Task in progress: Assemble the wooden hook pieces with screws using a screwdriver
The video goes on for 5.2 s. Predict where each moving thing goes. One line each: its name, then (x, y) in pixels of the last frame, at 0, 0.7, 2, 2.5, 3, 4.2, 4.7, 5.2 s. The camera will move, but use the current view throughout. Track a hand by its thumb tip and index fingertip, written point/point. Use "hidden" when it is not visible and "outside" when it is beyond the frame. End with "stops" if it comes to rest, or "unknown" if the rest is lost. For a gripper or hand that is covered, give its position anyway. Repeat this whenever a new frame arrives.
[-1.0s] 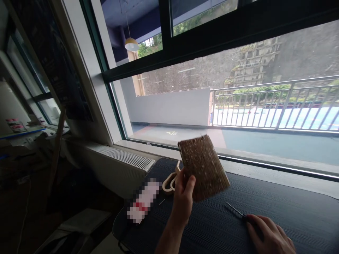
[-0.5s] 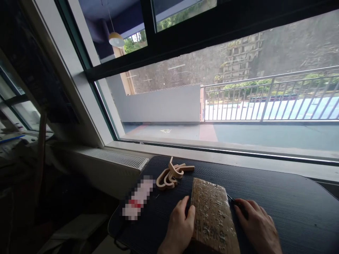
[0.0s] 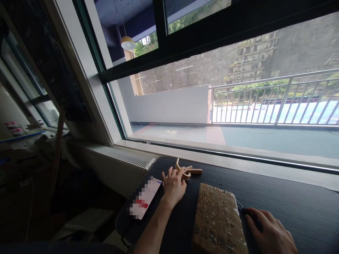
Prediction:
brown cardboard block: (218, 220) (218, 220) (218, 220) (218, 220) (218, 220) (222, 223) (214, 212) outside
black-handled screwdriver: (246, 211) (246, 211) (246, 211) (246, 211) (246, 211) (254, 223) (287, 250) outside
curved wooden hook: (182, 171) (173, 159) stops
left hand: (182, 181)/(185, 168) (169, 164)/(174, 165) (177, 173)/(177, 164) (166, 172)/(169, 170) (165, 197)/(168, 198) (207, 228)/(201, 208) (209, 226)/(197, 200) outside

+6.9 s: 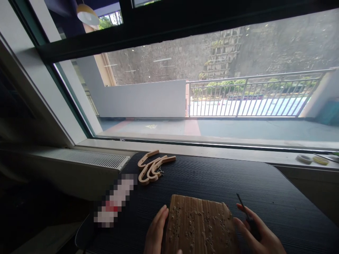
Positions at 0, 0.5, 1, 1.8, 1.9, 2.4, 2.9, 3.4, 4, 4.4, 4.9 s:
black-handled screwdriver: (247, 215) (229, 201) (214, 190) (214, 191) (214, 190) (239, 202) (235, 192) (234, 184) (231, 189) (223, 197) (241, 185)
curved wooden hook: (145, 170) (145, 170) (145, 170) (144, 167) (140, 164) (186, 188) (183, 197) (191, 185) (195, 192) (190, 198) (188, 187)

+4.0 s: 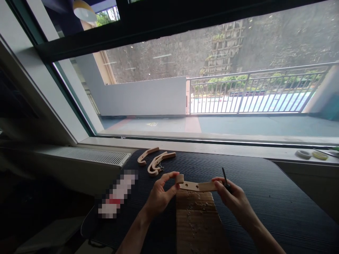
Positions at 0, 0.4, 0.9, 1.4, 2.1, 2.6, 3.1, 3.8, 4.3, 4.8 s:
brown cardboard block: (199, 222) (199, 222) (199, 222) (199, 222) (205, 219) (192, 216) (194, 222) stops
black-handled screwdriver: (226, 183) (219, 190) (236, 178) (210, 174) (244, 187) (253, 204) (239, 191) (224, 197) (205, 196) (208, 197)
curved wooden hook: (193, 186) (187, 191) (186, 181) (186, 163) (220, 178) (221, 184) (211, 181) (196, 192) (183, 202) (186, 203)
left hand: (179, 185)/(178, 174) (177, 195)/(178, 184) (177, 190)/(176, 183) (196, 186)/(199, 176) (176, 221)/(184, 203) (171, 208)/(176, 198) (167, 206)/(168, 190) (171, 209)/(165, 189) (169, 201)/(167, 190) (173, 203)/(170, 193)
right hand: (216, 183)/(211, 183) (210, 189)/(207, 189) (220, 177)/(218, 171) (202, 175)/(198, 173) (233, 187)/(229, 185) (238, 205)/(235, 196) (227, 195)/(226, 184) (216, 202)/(212, 192) (203, 202)/(196, 193) (204, 204)/(199, 195)

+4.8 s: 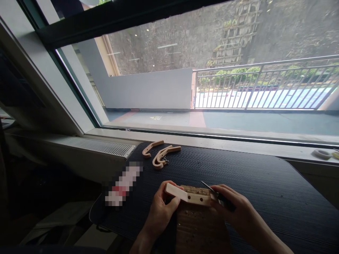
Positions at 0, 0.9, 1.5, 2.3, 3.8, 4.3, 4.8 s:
black-handled screwdriver: (217, 194) (222, 194) (236, 192) (235, 189) (230, 209) (220, 197) (222, 197)
curved wooden hook: (193, 198) (196, 195) (207, 190) (205, 189) (203, 214) (196, 201) (196, 199)
left hand: (180, 197)/(177, 187) (184, 202)/(182, 185) (187, 218)/(183, 187) (187, 217)/(183, 187) (190, 224)/(185, 190) (187, 209)/(185, 190) (189, 202)/(187, 194)
right hand: (213, 201)/(208, 191) (217, 198)/(214, 188) (229, 199)/(226, 187) (227, 197)/(226, 184) (227, 221)/(223, 204) (216, 205)/(211, 194) (216, 201)/(212, 192)

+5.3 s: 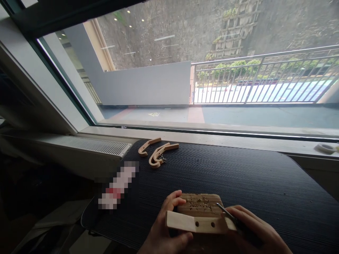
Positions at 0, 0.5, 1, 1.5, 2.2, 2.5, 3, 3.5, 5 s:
black-handled screwdriver: (236, 221) (224, 205) (213, 193) (213, 193) (239, 193) (239, 193) (217, 189) (214, 188) (214, 195)
curved wooden hook: (203, 224) (196, 211) (188, 200) (188, 200) (207, 197) (207, 199) (191, 198) (188, 199) (188, 201)
left hand: (185, 238)/(185, 202) (184, 226)/(179, 192) (174, 199)/(174, 194) (174, 199)/(174, 194) (178, 232)/(175, 205) (179, 234)/(175, 204) (176, 219)/(167, 194) (170, 200)/(167, 185) (175, 199)/(175, 194)
right hand: (229, 229)/(225, 212) (219, 213)/(214, 200) (208, 199)/(203, 189) (207, 199)/(202, 191) (231, 200)/(227, 187) (232, 201)/(227, 188) (212, 196)/(209, 187) (208, 195)/(204, 184) (206, 200)/(203, 190)

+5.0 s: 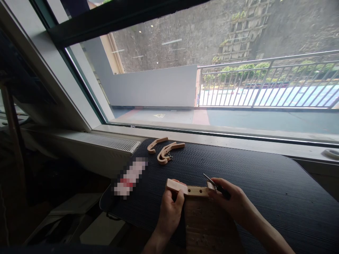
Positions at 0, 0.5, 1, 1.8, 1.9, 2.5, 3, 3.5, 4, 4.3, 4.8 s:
brown cardboard block: (211, 224) (210, 222) (195, 216) stops
black-handled screwdriver: (218, 187) (246, 187) (225, 179) (222, 184) (222, 184) (223, 186) (222, 184) (224, 181) (222, 181) (222, 184) (223, 185)
curved wooden hook: (194, 191) (216, 188) (200, 183) (198, 188) (197, 187) (197, 186) (198, 186) (199, 183) (198, 184) stops
left hand: (183, 188)/(183, 185) (206, 242)/(200, 209) (196, 231)/(188, 197) (187, 185)/(185, 179) (187, 185)/(185, 179) (188, 187)/(187, 180) (189, 188)/(187, 179) (185, 184)/(180, 170) (184, 177)/(179, 167) (184, 180)/(179, 169) (184, 181)/(182, 174)
right hand: (210, 190)/(208, 183) (236, 193)/(232, 183) (218, 182)/(215, 175) (215, 190)/(213, 183) (215, 190)/(212, 183) (214, 191)/(212, 182) (216, 189)/(213, 180) (216, 186)/(213, 178) (215, 186)/(213, 178) (216, 190)/(213, 181) (216, 190)/(214, 181)

